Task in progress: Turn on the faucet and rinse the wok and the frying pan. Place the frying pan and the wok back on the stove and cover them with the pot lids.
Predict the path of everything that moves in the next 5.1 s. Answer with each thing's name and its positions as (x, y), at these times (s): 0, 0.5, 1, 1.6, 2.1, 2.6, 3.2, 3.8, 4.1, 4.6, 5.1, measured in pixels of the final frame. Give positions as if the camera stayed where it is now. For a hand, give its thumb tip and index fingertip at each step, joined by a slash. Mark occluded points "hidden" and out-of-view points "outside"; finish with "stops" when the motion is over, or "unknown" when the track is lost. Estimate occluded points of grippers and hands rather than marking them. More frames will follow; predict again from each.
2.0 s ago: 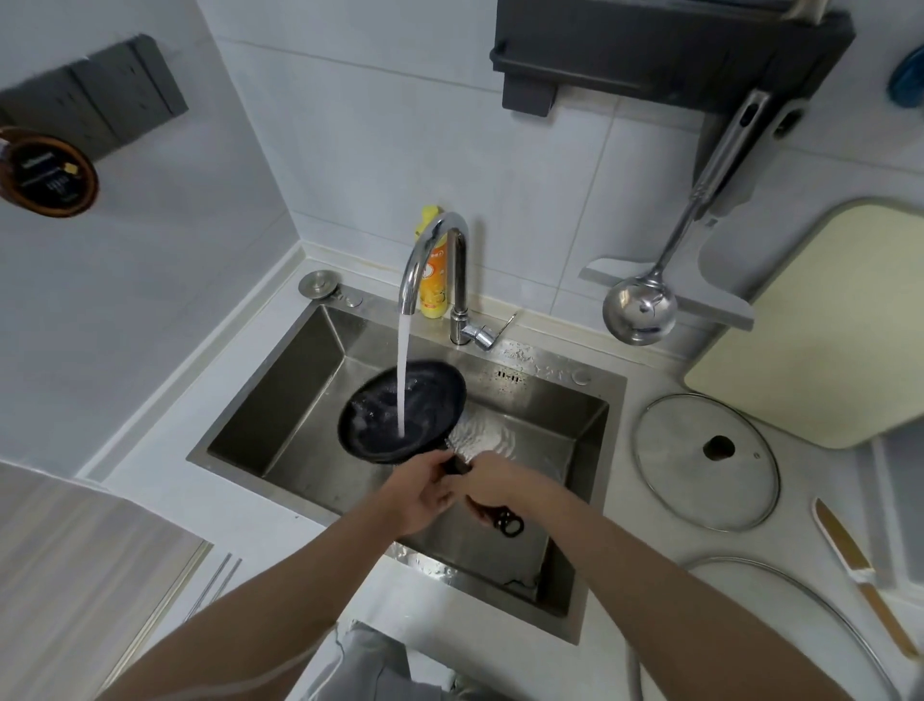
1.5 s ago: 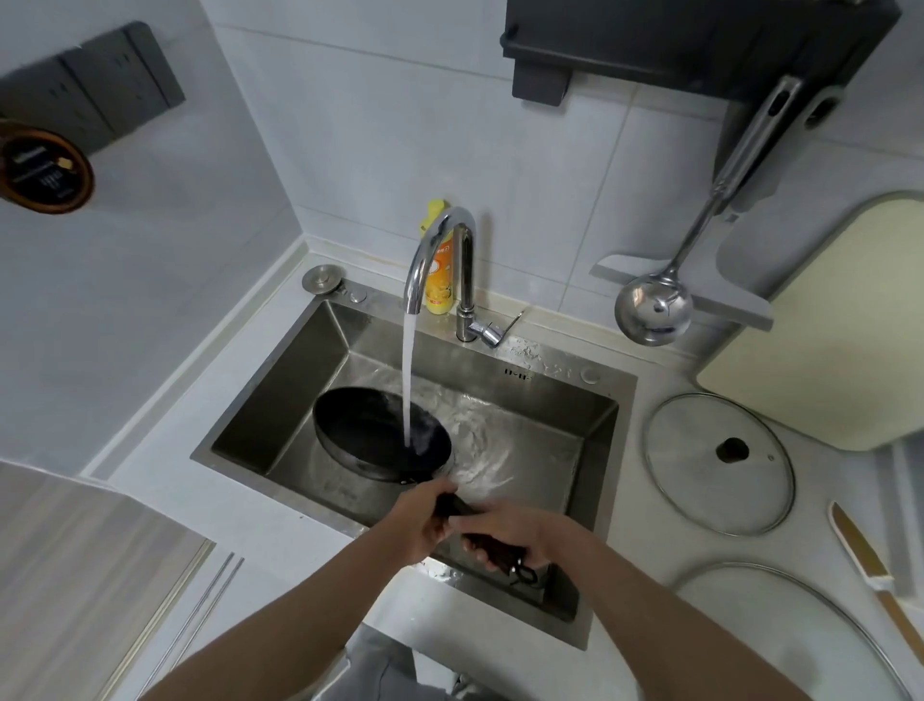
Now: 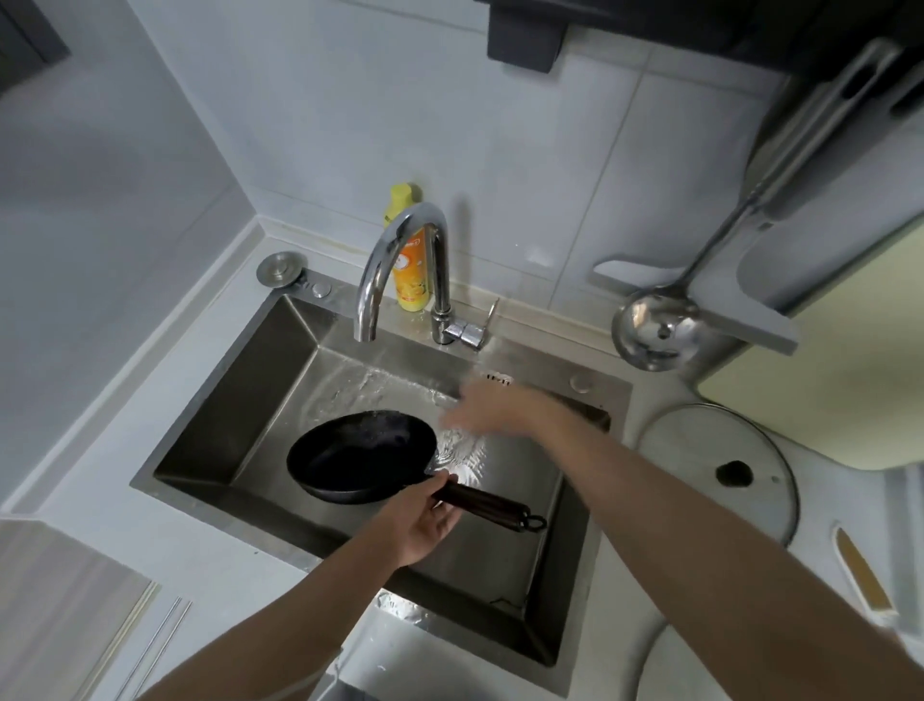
small black frying pan with dark handle: (364, 457) (369, 451) (475, 474) (488, 476) (508, 553) outside hidden hidden hidden hidden hidden
small glass lid with dark knob: (720, 476) (720, 476) (720, 476) (710, 482) (656, 574) outside hidden hidden hidden hidden hidden
left hand: (452, 479)/(456, 481) (461, 494)/(463, 510) (499, 507)/(497, 514) (495, 497)/(491, 507) (499, 579)/(489, 575) outside unknown
right hand: (439, 426)/(462, 431) (438, 553)/(449, 560) (657, 452)/(659, 459) (726, 481)/(727, 464) (688, 593)/(702, 561) outside unknown

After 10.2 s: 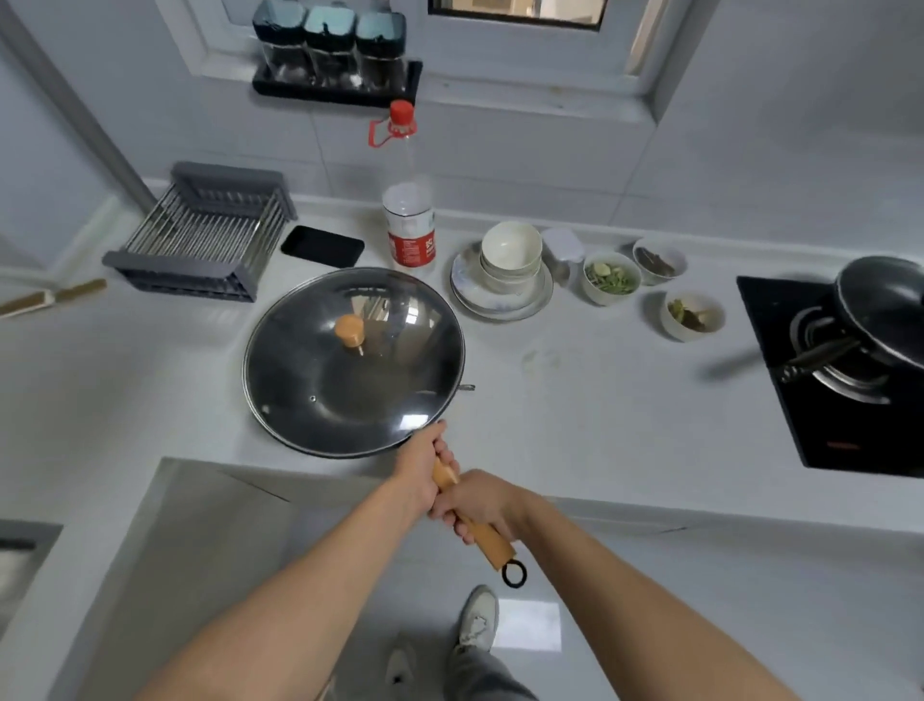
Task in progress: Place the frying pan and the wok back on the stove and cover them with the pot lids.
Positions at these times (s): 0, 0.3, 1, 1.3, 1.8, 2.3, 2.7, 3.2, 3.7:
large glass lid with wooden knob: (354, 360) (337, 374) outside outside outside outside outside outside outside
large black wok with wooden handle: (355, 367) (341, 378) (728, 682) outside outside outside outside outside outside
left hand: (450, 425)/(436, 444) (433, 431)/(413, 455) outside outside outside outside outside outside outside
right hand: (437, 519)/(444, 515) (417, 528)/(427, 524) outside outside outside outside outside outside outside

